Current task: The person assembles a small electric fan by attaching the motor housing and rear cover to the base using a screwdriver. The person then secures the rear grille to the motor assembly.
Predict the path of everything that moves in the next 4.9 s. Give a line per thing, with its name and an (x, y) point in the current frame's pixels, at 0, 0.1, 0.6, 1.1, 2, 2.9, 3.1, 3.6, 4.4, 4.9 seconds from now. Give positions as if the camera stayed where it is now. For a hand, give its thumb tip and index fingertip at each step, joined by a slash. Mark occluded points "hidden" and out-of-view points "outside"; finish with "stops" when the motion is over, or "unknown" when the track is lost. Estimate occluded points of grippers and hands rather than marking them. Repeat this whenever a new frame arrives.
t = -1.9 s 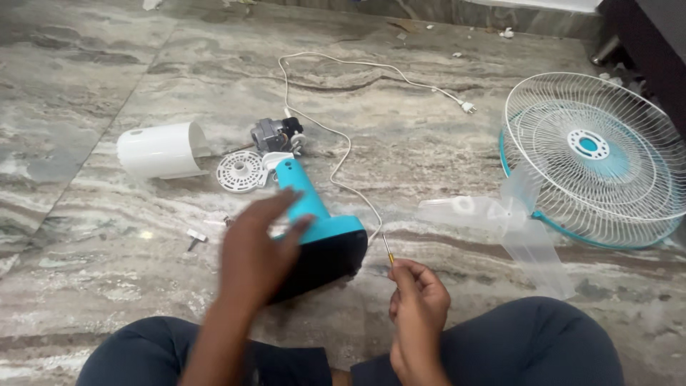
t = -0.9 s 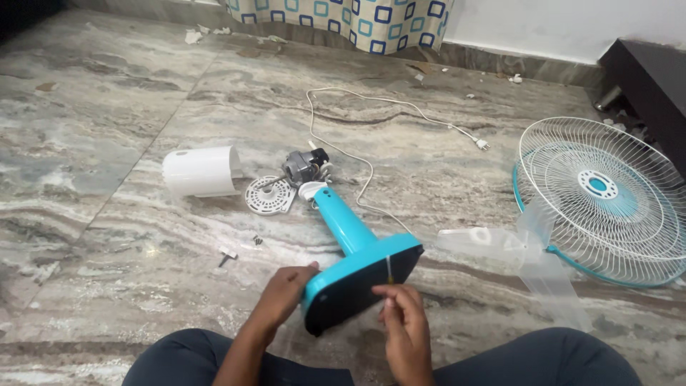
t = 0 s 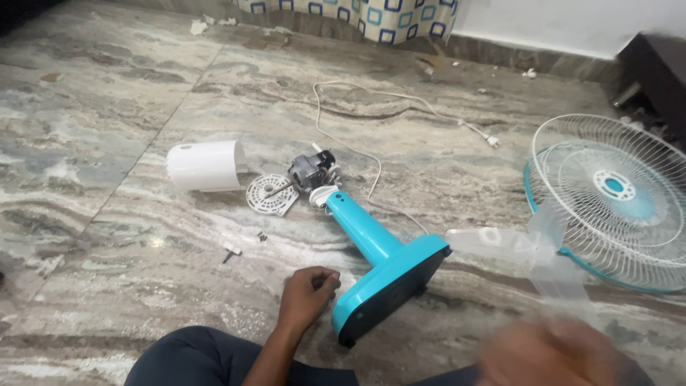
turquoise fan stand with motor: (366, 233) (366, 233) (366, 233) (366, 233) (366, 230) (380, 229) (382, 226) (378, 214) (380, 238) (404, 248)
yellow-handled screwdriver: hidden hidden hidden hidden (404, 259) (453, 258) (460, 253) (465, 253) (445, 279) (436, 292)
left hand: (335, 278)/(336, 277) (337, 275)/(337, 273) (333, 271)/(332, 269) (327, 265)/(326, 264) (332, 230)/(332, 231) (340, 195)/(347, 196) (340, 193)/(346, 193) (350, 180)/(346, 175) (406, 220)/(397, 205) (418, 232)/(410, 198)
right hand: (456, 304)/(494, 288) (455, 304)/(490, 287) (439, 308)/(462, 293) (432, 309)/(445, 303) (379, 255)/(397, 246) (420, 257)/(459, 230) (427, 254)/(462, 228) (431, 252)/(451, 232) (406, 279)/(418, 260) (417, 288)/(420, 279)

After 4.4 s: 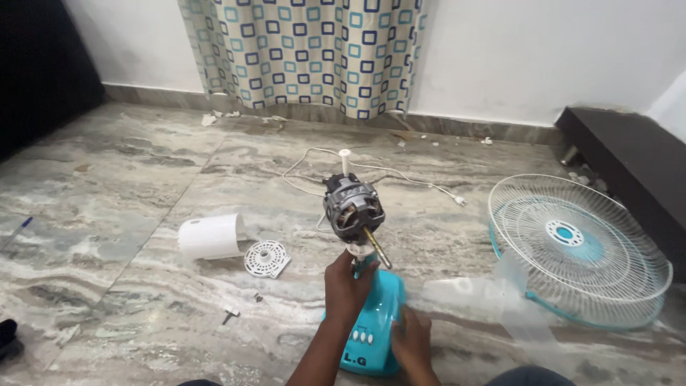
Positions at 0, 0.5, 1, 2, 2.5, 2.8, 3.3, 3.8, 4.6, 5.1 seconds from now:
turquoise fan stand with motor: (361, 282) (372, 283) (371, 292) (372, 286) (376, 288) (377, 282) (375, 279) (376, 280) (371, 284) (377, 279)
yellow-handled screwdriver: (423, 318) (418, 333) hidden hidden hidden (398, 265) (440, 249) (431, 243) (438, 266) (396, 301)
left hand: (376, 263)/(367, 252) (386, 273)/(378, 245) (384, 254)/(345, 192) (377, 248)/(379, 205) (380, 250)/(385, 202) (376, 245)/(363, 188) (374, 240)/(366, 195) (372, 243)/(364, 207) (359, 251)/(341, 222) (351, 272)/(338, 253)
right hand: (393, 323)/(403, 304) (400, 329)/(403, 321) (408, 288)/(412, 264) (362, 282)/(377, 260) (363, 287)/(376, 256) (373, 279)/(389, 246) (410, 249)/(422, 221) (400, 240)/(414, 208) (407, 268)/(410, 254) (375, 298)/(364, 290)

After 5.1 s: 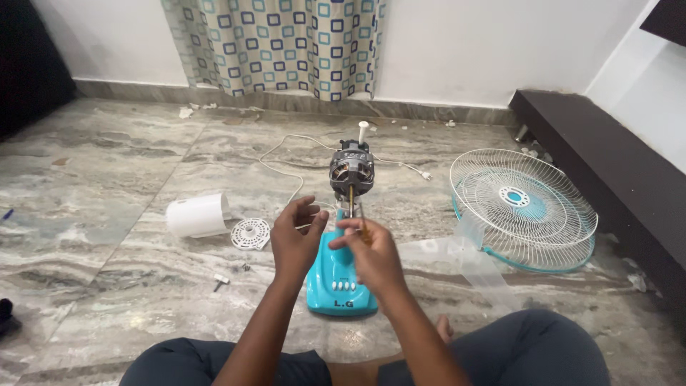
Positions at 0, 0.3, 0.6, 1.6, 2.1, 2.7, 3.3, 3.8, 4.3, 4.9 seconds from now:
yellow-handled screwdriver: (363, 229) (337, 253) (328, 273) (324, 303) (322, 316) (358, 257) (428, 143) (431, 155) (418, 153) (414, 153)
white cylindrical motor cover: (198, 216) (198, 216) (198, 216) (184, 199) (194, 159) (309, 90) (363, 98) (375, 109) (368, 122) (367, 119)
left hand: (325, 212)/(313, 198) (308, 212)/(299, 200) (285, 211)/(274, 199) (210, 203)/(154, 190) (213, 171)/(166, 144) (306, 125)/(289, 52) (347, 119)/(346, 54) (352, 133)/(355, 63) (354, 143)/(352, 80) (343, 149)/(365, 77)
right hand: (345, 227)/(336, 224) (324, 255)/(313, 256) (318, 278)/(311, 281) (316, 300)/(312, 303) (314, 316)/(309, 314) (394, 255)/(390, 247) (394, 143)/(415, 109) (408, 150)/(421, 122) (398, 152)/(403, 132) (395, 150)/(403, 133)

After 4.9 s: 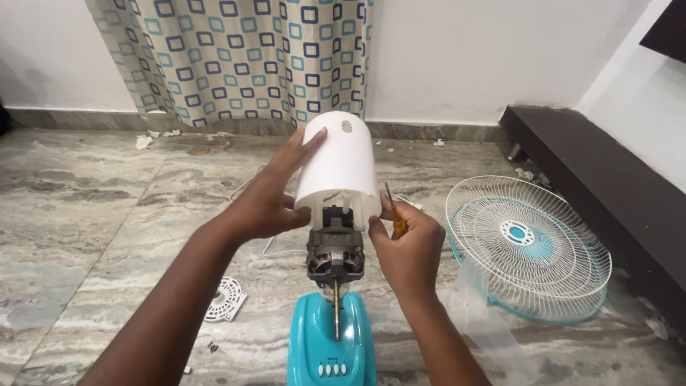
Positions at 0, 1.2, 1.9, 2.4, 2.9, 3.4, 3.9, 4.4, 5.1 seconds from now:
turquoise fan stand with motor: (333, 300) (336, 296) (352, 296) (406, 300) (396, 303) (394, 302) (403, 304) (411, 307) (412, 307)
yellow-handled screwdriver: (397, 217) (360, 293) hidden hidden hidden hidden hidden hidden hidden
white cylindrical motor cover: (339, 169) (313, 164) (288, 164) (241, 285) (240, 301) (241, 296) (248, 301) (250, 305) (259, 318)
left hand: (308, 214)/(329, 127) (285, 190)/(286, 123) (273, 191)/(250, 123) (240, 316)/(211, 278) (238, 330)/(212, 294) (235, 322)/(223, 279) (238, 323)/(230, 277) (276, 331)/(255, 293) (276, 345)/(249, 290)
right hand: (373, 214)/(381, 192) (325, 303)/(339, 268) (319, 270)/(334, 257) (370, 308)/(361, 289) (366, 320)/(354, 295) (365, 319)/(356, 295) (368, 321)/(358, 291) (374, 324)/(364, 292) (373, 324)/(365, 295)

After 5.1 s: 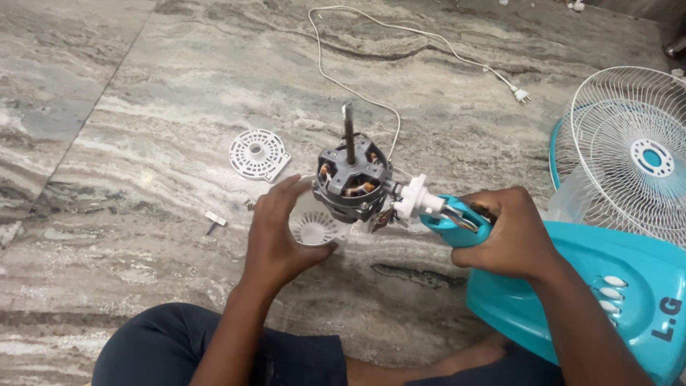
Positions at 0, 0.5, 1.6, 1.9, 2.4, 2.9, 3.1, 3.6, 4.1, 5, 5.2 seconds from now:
turquoise fan stand with motor: (488, 236) (470, 238) (452, 238) (452, 238) (451, 233) (441, 240) (440, 239) (443, 235) (434, 240) (448, 237) (446, 234)
white cylindrical motor cover: (317, 217) (327, 218) (330, 210) (333, 208) (326, 206) (325, 201) (324, 200) (326, 202) (313, 205) (322, 213) (326, 211)
left hand: (333, 248)/(309, 182) (357, 252)/(282, 171) (349, 245)/(326, 186) (347, 242)/(326, 181) (343, 242)/(302, 164) (339, 236)/(319, 190) (341, 232)/(320, 187) (342, 230)/(319, 191) (331, 233)/(304, 194) (349, 243)/(314, 198) (350, 244)/(307, 189)
right hand: (460, 255)/(453, 218) (434, 255)/(426, 215) (423, 255)/(416, 229) (423, 256)/(412, 226) (421, 248)/(406, 213) (411, 253)/(398, 226) (412, 253)/(400, 227) (413, 253)/(403, 220) (420, 265)/(427, 222) (436, 253)/(426, 218) (435, 253)/(424, 215)

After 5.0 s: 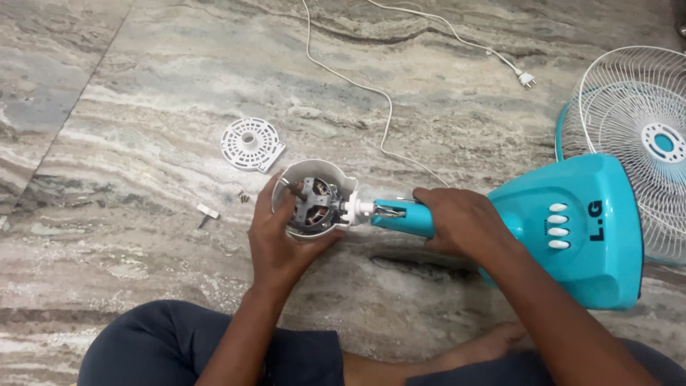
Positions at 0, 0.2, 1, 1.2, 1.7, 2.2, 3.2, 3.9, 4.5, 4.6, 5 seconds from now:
turquoise fan stand with motor: (445, 223) (442, 220) (449, 222) (453, 223) (464, 214) (465, 212) (461, 214) (464, 216) (455, 212) stops
yellow-handled screwdriver: (410, 200) (408, 199) (426, 199) (411, 206) (362, 230) (354, 236) (369, 268) (375, 273) (365, 270) (359, 270) (369, 247)
white cylindrical motor cover: (312, 199) (316, 198) (324, 213) (340, 219) (350, 230) (350, 233) (354, 240) (359, 252) (355, 248) (353, 249) (340, 238)
left hand: (341, 230)/(303, 184) (342, 232)/(295, 175) (317, 251)/(299, 198) (333, 253)/(315, 205) (333, 258)/(320, 209) (331, 256)/(318, 211) (326, 262)/(320, 211) (319, 231)/(325, 222) (316, 230)/(323, 220) (317, 229)/(322, 219) (328, 234)/(332, 207)
right hand: (432, 240)/(421, 204) (431, 240)/(420, 201) (441, 249)/(429, 201) (428, 246)/(422, 194) (335, 253)/(345, 196) (344, 235)/(351, 218) (361, 254)/(349, 238) (363, 248)/(349, 238) (352, 243)/(340, 233) (346, 245)/(338, 235) (344, 239)/(347, 211)

